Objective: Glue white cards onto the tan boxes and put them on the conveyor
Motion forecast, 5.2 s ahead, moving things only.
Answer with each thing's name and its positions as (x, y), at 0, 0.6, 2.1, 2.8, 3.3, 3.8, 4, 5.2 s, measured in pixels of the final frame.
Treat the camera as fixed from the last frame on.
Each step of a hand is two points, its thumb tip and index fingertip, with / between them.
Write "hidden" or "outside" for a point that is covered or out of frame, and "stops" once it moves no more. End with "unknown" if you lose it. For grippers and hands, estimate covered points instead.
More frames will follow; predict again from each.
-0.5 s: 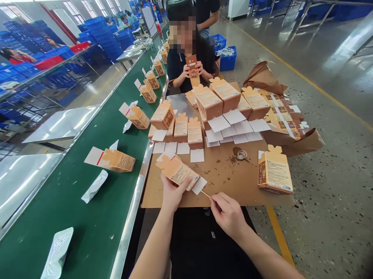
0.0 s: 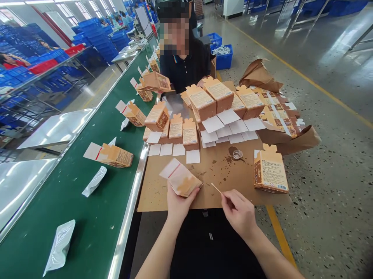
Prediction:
cotton swab: (217, 189) (215, 197) (207, 198) (202, 198) (217, 195) (214, 194) (217, 191) (238, 152)
tan box: (184, 182) (103, 195) (117, 140) stops
tan box: hidden (176, 133) (170, 178) (171, 181) (179, 191) (119, 186) (112, 181) (106, 153)
tan box: (157, 116) (157, 116) (157, 116) (157, 116) (157, 116) (157, 116) (157, 116) (131, 134)
left hand: (196, 187)/(179, 179) (125, 190)/(97, 199) (175, 182)/(169, 172) (182, 184)/(168, 175) (189, 194)/(169, 189) (140, 184)/(113, 190) (132, 179)/(107, 186) (135, 149)/(134, 140)
right hand: (224, 194)/(220, 203) (223, 201)/(221, 211) (216, 202)/(212, 212) (209, 202)/(209, 215) (227, 200)/(225, 210) (223, 199)/(222, 208) (225, 196)/(223, 205) (243, 154)/(242, 162)

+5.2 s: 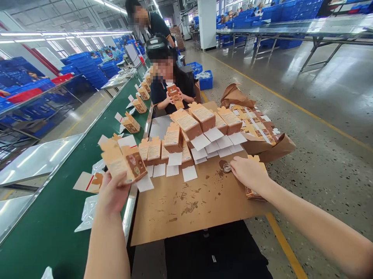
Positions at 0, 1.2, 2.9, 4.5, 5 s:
cotton swab: (229, 165) (210, 206) (221, 203) (215, 210) (217, 204)
tan box: (124, 160) hidden (113, 141) stops
tan box: hidden (153, 134) (153, 149) (94, 225) (106, 160)
right hand: (234, 166)/(234, 174) (218, 208)/(215, 219) (231, 208)/(229, 217) (224, 214)/(222, 224) (226, 209)/(225, 218)

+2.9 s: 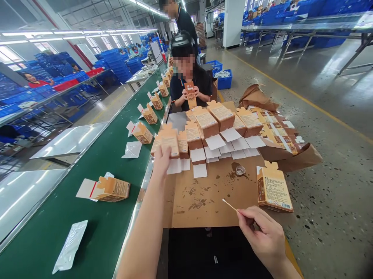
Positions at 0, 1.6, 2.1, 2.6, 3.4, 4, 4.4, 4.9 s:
cotton swab: (230, 205) (222, 211) (225, 206) (244, 183) (203, 207) (206, 204) (221, 209) (216, 207)
tan box: (168, 143) (113, 203) (131, 146) stops
tan box: hidden hidden hidden hidden (171, 187) (177, 193) (141, 199) (112, 199)
left hand: (167, 149)/(163, 147) (134, 202)/(107, 207) (139, 173)/(128, 171) unknown
right hand: (240, 211)/(237, 220) (231, 217)/(228, 226) (234, 212)/(233, 221) (252, 189)/(248, 195) (212, 209)/(210, 218) (216, 208)/(210, 221) (228, 217)/(227, 225) (224, 217)/(226, 222)

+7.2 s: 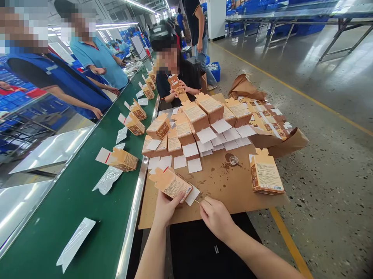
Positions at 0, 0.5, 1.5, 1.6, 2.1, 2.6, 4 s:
cotton swab: (198, 202) (217, 197) (214, 201) (209, 200) (229, 193) (240, 160) (211, 197)
tan box: (173, 184) (183, 191) (107, 214) (94, 218) (132, 126) stops
tan box: hidden hidden (142, 138) (142, 138) (142, 138) (129, 149) (178, 189)
left hand: (183, 190)/(174, 184) (192, 198)/(176, 192) unknown
right hand: (204, 203)/(203, 215) (224, 201)/(222, 212) (220, 205)/(222, 215) (216, 204)/(218, 214) (236, 201)/(237, 209) (247, 161)/(249, 170) (220, 202)/(217, 213)

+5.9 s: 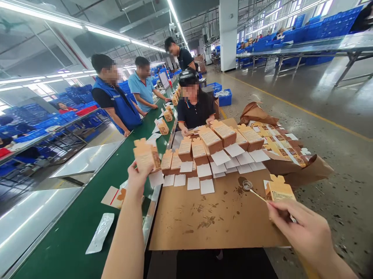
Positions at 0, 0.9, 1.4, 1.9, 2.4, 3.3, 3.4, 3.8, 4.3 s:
cotton swab: (258, 196) (226, 216) (208, 233) (231, 239) (229, 238) (256, 215) (254, 188) (251, 186) (209, 235)
tan box: (147, 157) (184, 206) (186, 209) (151, 216) (119, 223) (156, 149) stops
tan box: hidden hidden hidden hidden (172, 152) (154, 158) (150, 159) (184, 204) (187, 204)
left hand: (154, 162)/(146, 160) (191, 214)/(183, 209) (195, 219)/(181, 209) unknown
right hand: (267, 203)/(265, 210) (238, 219)/(235, 229) (216, 238)/(215, 253) (243, 247)/(243, 263) (239, 245)/(240, 259) (267, 221)/(265, 232) (265, 194)/(267, 206) (257, 186)/(262, 194) (216, 237)/(214, 254)

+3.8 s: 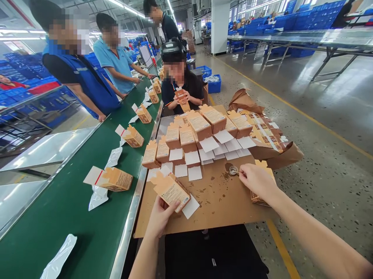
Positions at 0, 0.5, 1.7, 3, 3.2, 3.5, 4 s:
cotton swab: (237, 172) (196, 218) (220, 215) (249, 185) (241, 169) (236, 171) (196, 209)
tan box: (172, 192) (175, 192) (93, 226) (111, 184) stops
tan box: (150, 154) (150, 154) (150, 154) (135, 164) (136, 193) (166, 192) (167, 191)
left hand: (178, 199)/(171, 193) (183, 201)/(171, 194) (121, 222)/(87, 234) (137, 170)/(132, 171) (144, 195)/(139, 186) (174, 199)/(165, 193) (176, 198)/(167, 193)
right hand: (242, 172)/(247, 179) (203, 220)/(201, 234) (227, 222)/(229, 232) (258, 192)/(256, 199) (249, 172)/(253, 181) (239, 172)/(243, 178) (208, 211)/(206, 223)

